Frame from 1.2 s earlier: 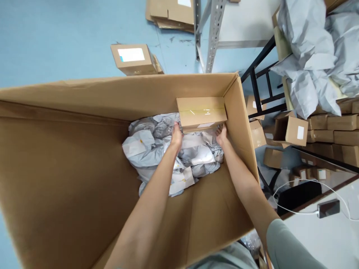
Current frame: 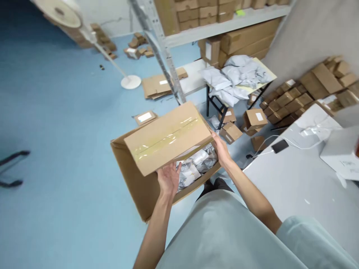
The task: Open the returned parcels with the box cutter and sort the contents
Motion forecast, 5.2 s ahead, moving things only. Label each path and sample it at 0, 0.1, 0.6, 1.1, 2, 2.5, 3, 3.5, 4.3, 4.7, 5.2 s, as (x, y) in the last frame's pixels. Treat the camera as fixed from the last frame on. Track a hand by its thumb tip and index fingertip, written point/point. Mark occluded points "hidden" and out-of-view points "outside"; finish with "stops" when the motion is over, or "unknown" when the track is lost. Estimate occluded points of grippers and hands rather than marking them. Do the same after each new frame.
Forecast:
large taped cardboard box: (168, 138) (178, 134) (326, 163) (336, 210) outside (331, 199) (321, 196) stops
cardboard box with white label: hidden hidden hidden outside outside outside (346, 232) (314, 210) stops
left hand: (159, 161)/(174, 157) (169, 158)/(185, 155) (293, 173)/(297, 173) (312, 203)/(311, 202) outside/(343, 204) (322, 190)/(318, 186) (308, 201)/(302, 188) (305, 206)/(295, 192) outside outside outside
right hand: (212, 133)/(207, 131) (229, 134)/(224, 128) outside outside/(348, 238) outside outside/(344, 209) (342, 228)/(332, 216) (351, 214)/(341, 209) (186, 244)/(188, 224) (99, 228)/(112, 213) (13, 182)/(30, 174)

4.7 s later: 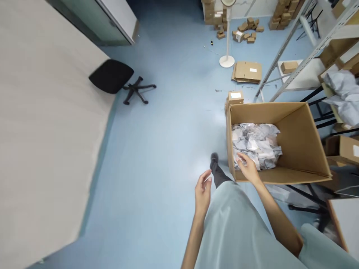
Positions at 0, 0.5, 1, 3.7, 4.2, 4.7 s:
small cardboard box with white label: (236, 97) (236, 97) (236, 97) (217, 63) (187, 93) (185, 174)
narrow taped cardboard box: hidden (233, 104) (233, 104) (231, 74) (201, 109) (203, 205)
left hand: (209, 177)/(210, 171) (179, 105)/(181, 105) (198, 61)/(200, 67) (223, 66)/(215, 75) unknown
right hand: (236, 157)/(235, 153) (205, 103)/(206, 102) (212, 77)/(216, 83) unknown

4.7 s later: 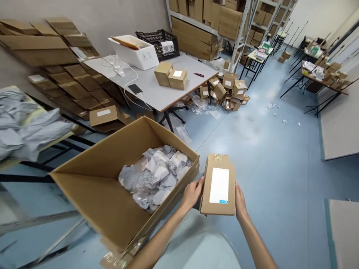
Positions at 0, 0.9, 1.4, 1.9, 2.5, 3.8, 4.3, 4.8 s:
large taped cardboard box: (164, 73) (164, 73) (164, 73) (164, 73) (164, 73) (151, 74) (154, 65) (155, 56)
small cardboard box with white label: (219, 188) (217, 85) (195, 73) (182, 65) (176, 59) (166, 70) (169, 63) (168, 57)
narrow taped cardboard box: (218, 158) (211, 74) (191, 65) (180, 59) (172, 53) (176, 66) (175, 59) (174, 54)
right hand: (236, 183)/(228, 189) (224, 80)/(221, 90) (201, 69)/(198, 79) unknown

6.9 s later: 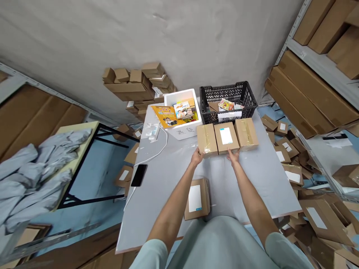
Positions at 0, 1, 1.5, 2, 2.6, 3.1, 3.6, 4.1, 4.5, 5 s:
small cardboard box with white label: (196, 199) (194, 194) (193, 204) (194, 203) (195, 204) (207, 203) (206, 202) (209, 196) (209, 195) (210, 203)
left hand: (205, 151)/(203, 147) (190, 215)/(188, 204) (184, 209)/(185, 202) (184, 209)/(185, 202) (196, 220)/(187, 202) (196, 212)/(195, 207) (195, 199)/(194, 194) (197, 205)/(196, 200) (201, 206)/(196, 198) (201, 212)/(199, 209)
right hand: (227, 146)/(233, 145) (201, 217)/(205, 202) (203, 200)/(207, 194) (205, 201)/(210, 195) (201, 207)/(201, 196) (215, 190)/(213, 184) (220, 196)/(220, 192) (224, 201)/(225, 197) (223, 197)/(226, 192) (223, 209)/(227, 207)

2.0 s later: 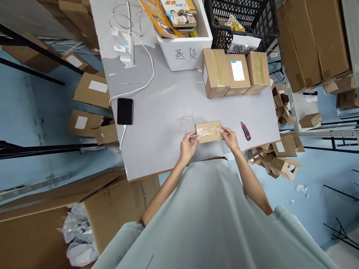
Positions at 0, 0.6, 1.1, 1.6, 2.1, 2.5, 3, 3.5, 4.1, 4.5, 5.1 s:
small cardboard box with white label: (209, 132) (211, 132) (215, 136) (215, 134) (218, 130) (217, 129) (218, 135) (220, 135) stops
left hand: (198, 137)/(196, 133) (211, 145)/(197, 135) (203, 144)/(199, 142) (204, 132)/(199, 130) (206, 137)/(203, 135) (208, 139)/(201, 133) (209, 143)/(205, 143) (204, 129)/(202, 127) (210, 140)/(205, 136) (209, 137)/(202, 129) (208, 141)/(205, 137)
right hand: (220, 130)/(219, 128) (220, 132)/(216, 126) (223, 124)/(221, 120) (229, 128)/(225, 128) (231, 133)/(229, 132) (231, 130)/(230, 128) (230, 139)/(230, 139) (231, 126)/(229, 127) (236, 135)/(234, 133) (233, 133)/(231, 126) (234, 136)/(234, 135)

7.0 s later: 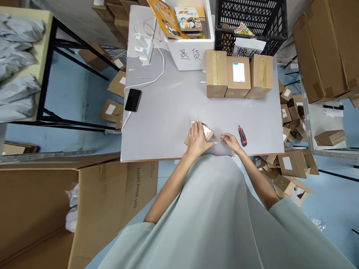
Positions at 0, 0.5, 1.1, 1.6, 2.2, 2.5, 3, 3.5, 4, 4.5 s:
small cardboard box with white label: (202, 134) (217, 132) (207, 135) (206, 135) (196, 135) stops
red and black box cutter: (242, 135) (242, 135) (240, 131) (238, 134) (210, 134) (189, 134) (183, 139) (180, 140) (175, 139) (209, 136)
left hand: (215, 141)/(201, 121) (209, 146)/(202, 121) (195, 148)/(191, 129) (195, 148)/(188, 130) (183, 143)/(182, 127) (182, 145)/(185, 129) stops
right hand: (219, 136)/(220, 137) (233, 132)/(231, 133) (234, 135)/(235, 133) (235, 135)/(237, 133) (211, 133)/(216, 132) (197, 140)/(198, 133) (196, 143)/(191, 139) (193, 146)/(188, 140) (187, 144)/(184, 140) (209, 141)/(203, 138)

